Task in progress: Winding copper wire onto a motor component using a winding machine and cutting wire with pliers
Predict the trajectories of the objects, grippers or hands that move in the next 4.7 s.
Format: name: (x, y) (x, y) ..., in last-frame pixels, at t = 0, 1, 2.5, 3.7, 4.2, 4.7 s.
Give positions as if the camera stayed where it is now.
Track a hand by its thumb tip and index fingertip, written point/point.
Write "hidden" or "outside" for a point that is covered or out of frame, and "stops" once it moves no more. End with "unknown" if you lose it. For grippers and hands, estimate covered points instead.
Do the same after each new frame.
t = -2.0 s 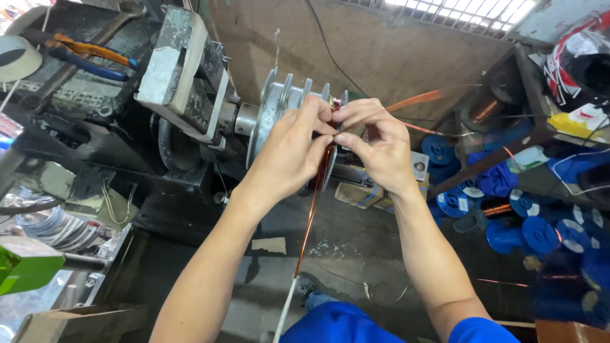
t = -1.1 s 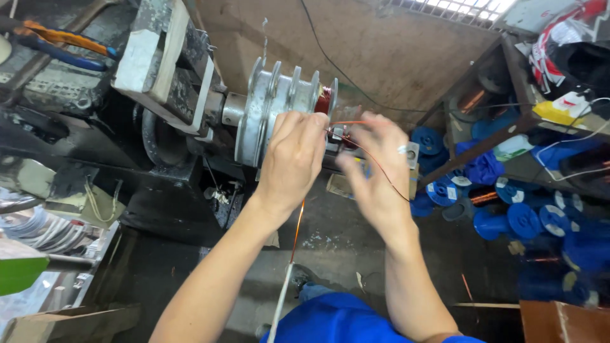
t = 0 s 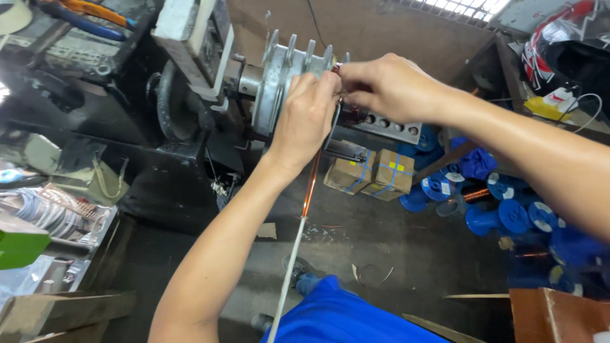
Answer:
thin copper tie wire: (341, 95) (345, 90) (349, 98) (407, 100) (411, 121) (386, 130)
left hand: (331, 95)/(336, 93) (338, 91)/(342, 88) (325, 114)/(332, 96) (362, 95)/(348, 99) (365, 102)/(349, 98) (358, 105)/(355, 103)
right hand: (346, 100)/(344, 92) (351, 103)/(359, 103) (368, 97)/(358, 87) (456, 117)/(489, 124) (486, 223)/(489, 214) (456, 224)/(448, 233)

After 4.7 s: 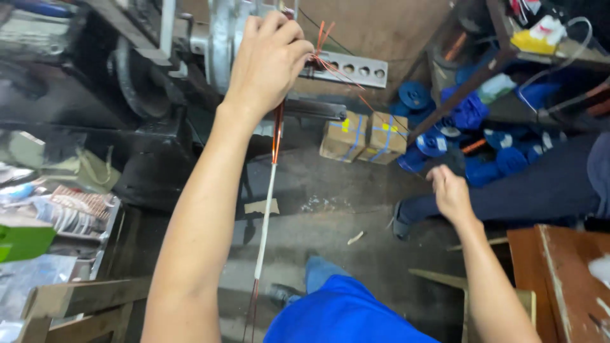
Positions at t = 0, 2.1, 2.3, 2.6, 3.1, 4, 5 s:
orange and blue handled pliers: hidden hidden (519, 90) (455, 211) (421, 230) (408, 192) (375, 190)
thin copper tie wire: (338, 72) (329, 64) stops
right hand: (436, 167)/(429, 178) (411, 204)/(419, 189) (517, 187)/(493, 169) (455, 212)/(439, 213) (405, 236)/(401, 233) (390, 203)/(375, 187) (369, 185)/(357, 198)

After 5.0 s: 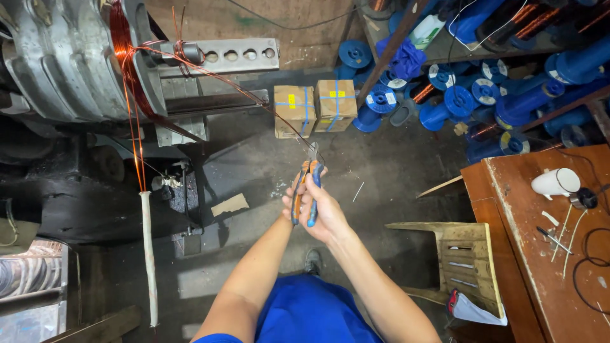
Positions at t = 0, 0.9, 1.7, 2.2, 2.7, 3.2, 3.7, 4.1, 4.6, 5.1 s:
orange and blue handled pliers: (309, 183) (303, 193) (303, 190) (300, 184) (302, 186) (318, 199) (326, 190) (282, 212) (97, 329) outside
thin copper wire length: hidden hidden hidden hidden hidden (288, 170) (297, 209) (167, 309) hidden hidden
left hand: (312, 158)/(301, 157) (310, 175)/(306, 176) (299, 178)/(299, 184) (306, 168)/(308, 176) (305, 168)/(310, 178) (301, 197)/(297, 203) (313, 181)/(315, 193) (179, 316)/(184, 310) outside outside
right hand: (307, 175)/(299, 190) (301, 184)/(291, 198) (303, 182)/(285, 193) (300, 175)/(287, 187) (294, 182)/(294, 192) (307, 205)/(308, 206) (317, 204)/(320, 204) (274, 210)/(273, 220) outside outside

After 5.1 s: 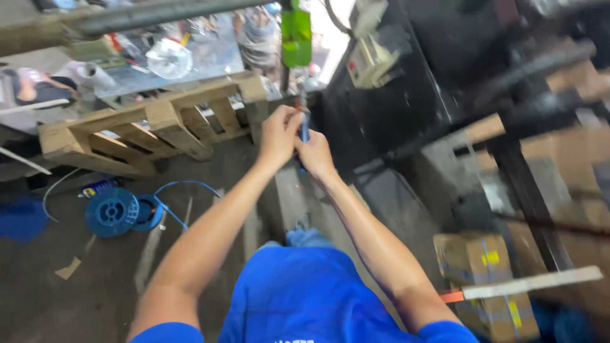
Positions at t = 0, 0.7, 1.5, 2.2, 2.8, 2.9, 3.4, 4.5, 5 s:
orange and blue handled pliers: (303, 124) (321, 75) (309, 51) (305, 44) (305, 43) (302, 43) (309, 41) (298, 49) (302, 52)
thin copper wire length: hidden hidden hidden hidden hidden hidden (276, 87) (279, 111) (282, 118)
left hand: (303, 116)/(301, 116) (297, 50)/(296, 51) (291, 49)/(297, 54) (282, 61)/(286, 64) (284, 46)/(285, 51) (282, 45)/(285, 49) (283, 40)/(286, 43) (277, 51)/(281, 47) (281, 79)/(286, 85)
right hand: (291, 138)/(294, 145) (309, 80)/(310, 80) (306, 64)/(306, 65) (298, 53)/(305, 62) (297, 51)/(308, 61) (296, 53)/(308, 61) (301, 46)/(308, 56) (291, 54)/(295, 61) (293, 58)/(296, 68)

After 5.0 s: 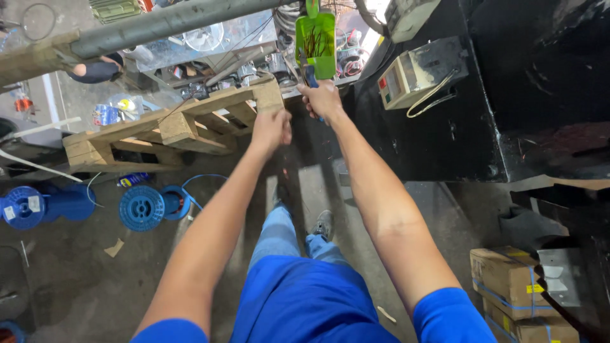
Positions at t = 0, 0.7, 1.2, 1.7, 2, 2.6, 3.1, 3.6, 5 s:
orange and blue handled pliers: (310, 78) (306, 89) (306, 84) (304, 83) (311, 76) (306, 86) (300, 91) (305, 89) (303, 86)
thin copper wire length: (285, 157) (280, 157) (284, 160) (270, 156) (270, 151) (269, 138) (278, 146) (275, 144) (274, 128)
left hand: (284, 110)/(291, 115) (283, 67)/(286, 65) (283, 72)/(286, 68) (283, 71)/(287, 66) (281, 80)/(288, 89) (267, 106)/(272, 102) (275, 83)/(280, 80) (276, 87)/(280, 83) (278, 82)/(282, 79)
right hand: (298, 86)/(302, 98) (296, 94)/(303, 109) (295, 93)/(305, 102) (295, 90)/(302, 100) (298, 80)/(303, 92) (293, 88)/(295, 98) (289, 95)/(291, 99) (292, 94)/(294, 98) (290, 87)/(292, 93)

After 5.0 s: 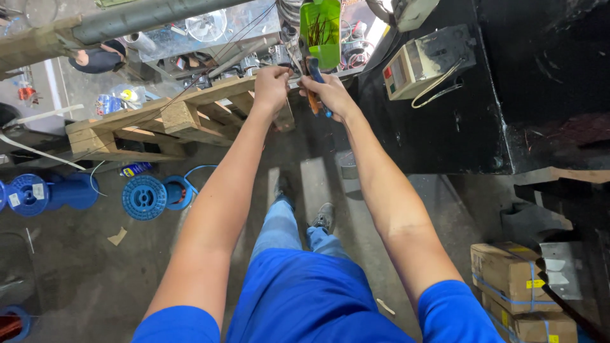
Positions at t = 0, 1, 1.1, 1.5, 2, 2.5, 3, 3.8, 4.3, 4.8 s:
thin copper wire length: (281, 119) (295, 143) (289, 150) (285, 120) (300, 144) (292, 141) (294, 80) (301, 155) (301, 79) (315, 151)
left hand: (286, 73)/(291, 70) (284, 111)/(292, 112) (285, 121)/(292, 120) (280, 112)/(288, 111) (285, 85)/(291, 84) (286, 83)/(293, 82) (287, 82)/(293, 82) (287, 82)/(294, 84) (294, 75)/(302, 80) (293, 98)/(297, 108)
right hand: (300, 77)/(302, 83) (304, 71)/(309, 84) (302, 72)/(308, 84) (313, 68)/(315, 77) (308, 79)/(308, 83) (305, 81)/(307, 86) (305, 80)/(309, 88) (308, 87)/(310, 93) (310, 84)/(311, 89) (311, 77)/(318, 92)

